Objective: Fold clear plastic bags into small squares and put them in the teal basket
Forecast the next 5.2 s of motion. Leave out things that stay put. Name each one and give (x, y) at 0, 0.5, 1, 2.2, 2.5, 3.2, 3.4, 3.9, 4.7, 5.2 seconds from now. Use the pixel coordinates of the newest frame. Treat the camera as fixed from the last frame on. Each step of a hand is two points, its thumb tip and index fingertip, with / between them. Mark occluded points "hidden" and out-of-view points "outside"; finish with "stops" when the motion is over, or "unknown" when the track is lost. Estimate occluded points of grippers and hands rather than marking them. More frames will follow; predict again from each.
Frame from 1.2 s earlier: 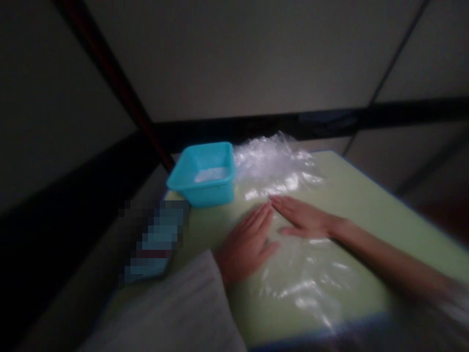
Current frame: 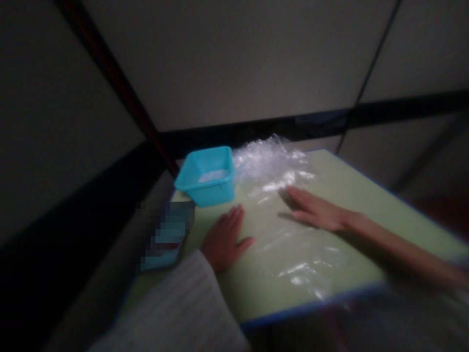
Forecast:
left hand: (251, 238)/(245, 213) (250, 237)/(245, 212) (284, 262)/(280, 228) (341, 327)/(318, 256) (277, 300)/(269, 248) (261, 287)/(266, 251) (263, 288)/(267, 256) (286, 325)/(287, 265) (299, 341)/(300, 271) outside/(306, 288)
right hand: (292, 221)/(283, 192) (309, 246)/(301, 207) (309, 247)/(300, 208) (328, 307)/(307, 242) (327, 305)/(307, 240) (339, 288)/(321, 283) (315, 245)/(305, 244) (311, 250)/(296, 229) (323, 291)/(305, 238) (343, 297)/(320, 239)

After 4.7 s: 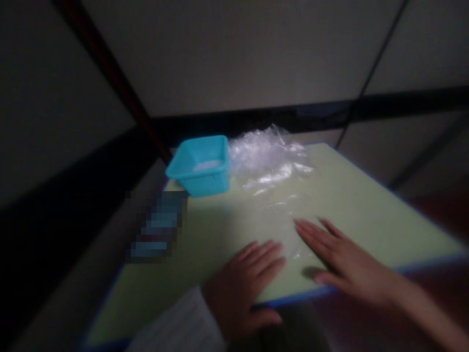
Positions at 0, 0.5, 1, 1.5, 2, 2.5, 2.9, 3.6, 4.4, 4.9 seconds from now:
clear plastic bag: (278, 235) (278, 238) (281, 238) (279, 237) (281, 246) (281, 248) (282, 244) (285, 240) (282, 232) (280, 233)
left hand: (286, 330)/(291, 263) outside/(296, 281) (230, 212)/(231, 208) (232, 204)/(234, 212) (236, 207)/(242, 214) (245, 218)/(252, 221) (233, 204)/(235, 210) (235, 218)/(230, 204) (252, 240)/(253, 208) (252, 241)/(253, 210)
right hand: (313, 284)/(299, 231) (332, 290)/(313, 233) (279, 190)/(278, 191) (277, 193)/(280, 196) (293, 208)/(285, 207) (281, 249)/(256, 212) (294, 211)/(277, 208) (299, 193)/(288, 185) (300, 186)/(307, 193) (315, 227)/(326, 233)

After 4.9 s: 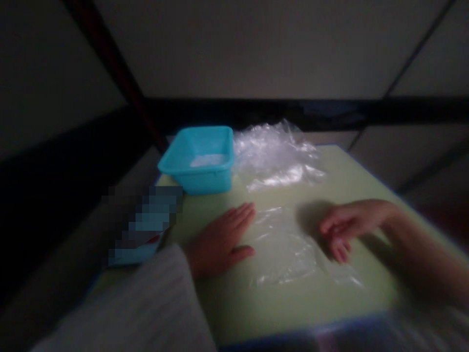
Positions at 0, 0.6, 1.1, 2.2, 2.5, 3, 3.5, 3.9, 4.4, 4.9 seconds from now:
clear plastic bag: (287, 246) (291, 246) (289, 249) (285, 246) (284, 246) (282, 255) stops
left hand: (254, 251)/(256, 215) (259, 253)/(261, 210) (265, 259)/(262, 218) (266, 292)/(271, 263) (264, 296)/(274, 271) outside/(300, 303) outside/(308, 317) (301, 349)/(307, 318) (301, 334)/(303, 321) (309, 349)/(314, 333)
right hand: (333, 246)/(342, 252) (308, 218)/(308, 218) (273, 257)/(262, 214) (296, 200)/(288, 200) (294, 205)/(288, 207) (278, 228)/(264, 206) (319, 233)/(299, 182) (308, 191)/(305, 169) (288, 236)/(273, 201) (279, 240)/(259, 205)

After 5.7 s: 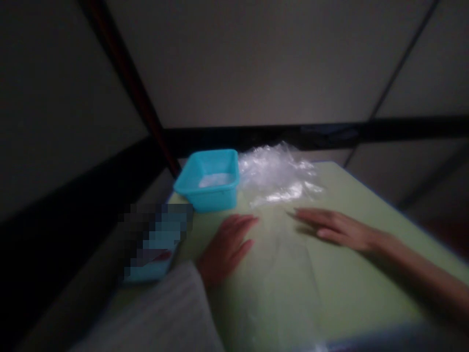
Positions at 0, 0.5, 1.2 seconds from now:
clear plastic bag: (282, 278) (281, 276) (285, 263)
left hand: (252, 242)/(261, 224) (250, 240)/(254, 219) outside/(313, 314)
right hand: (316, 237)/(295, 215) (307, 232)/(293, 211) (285, 219)/(272, 209)

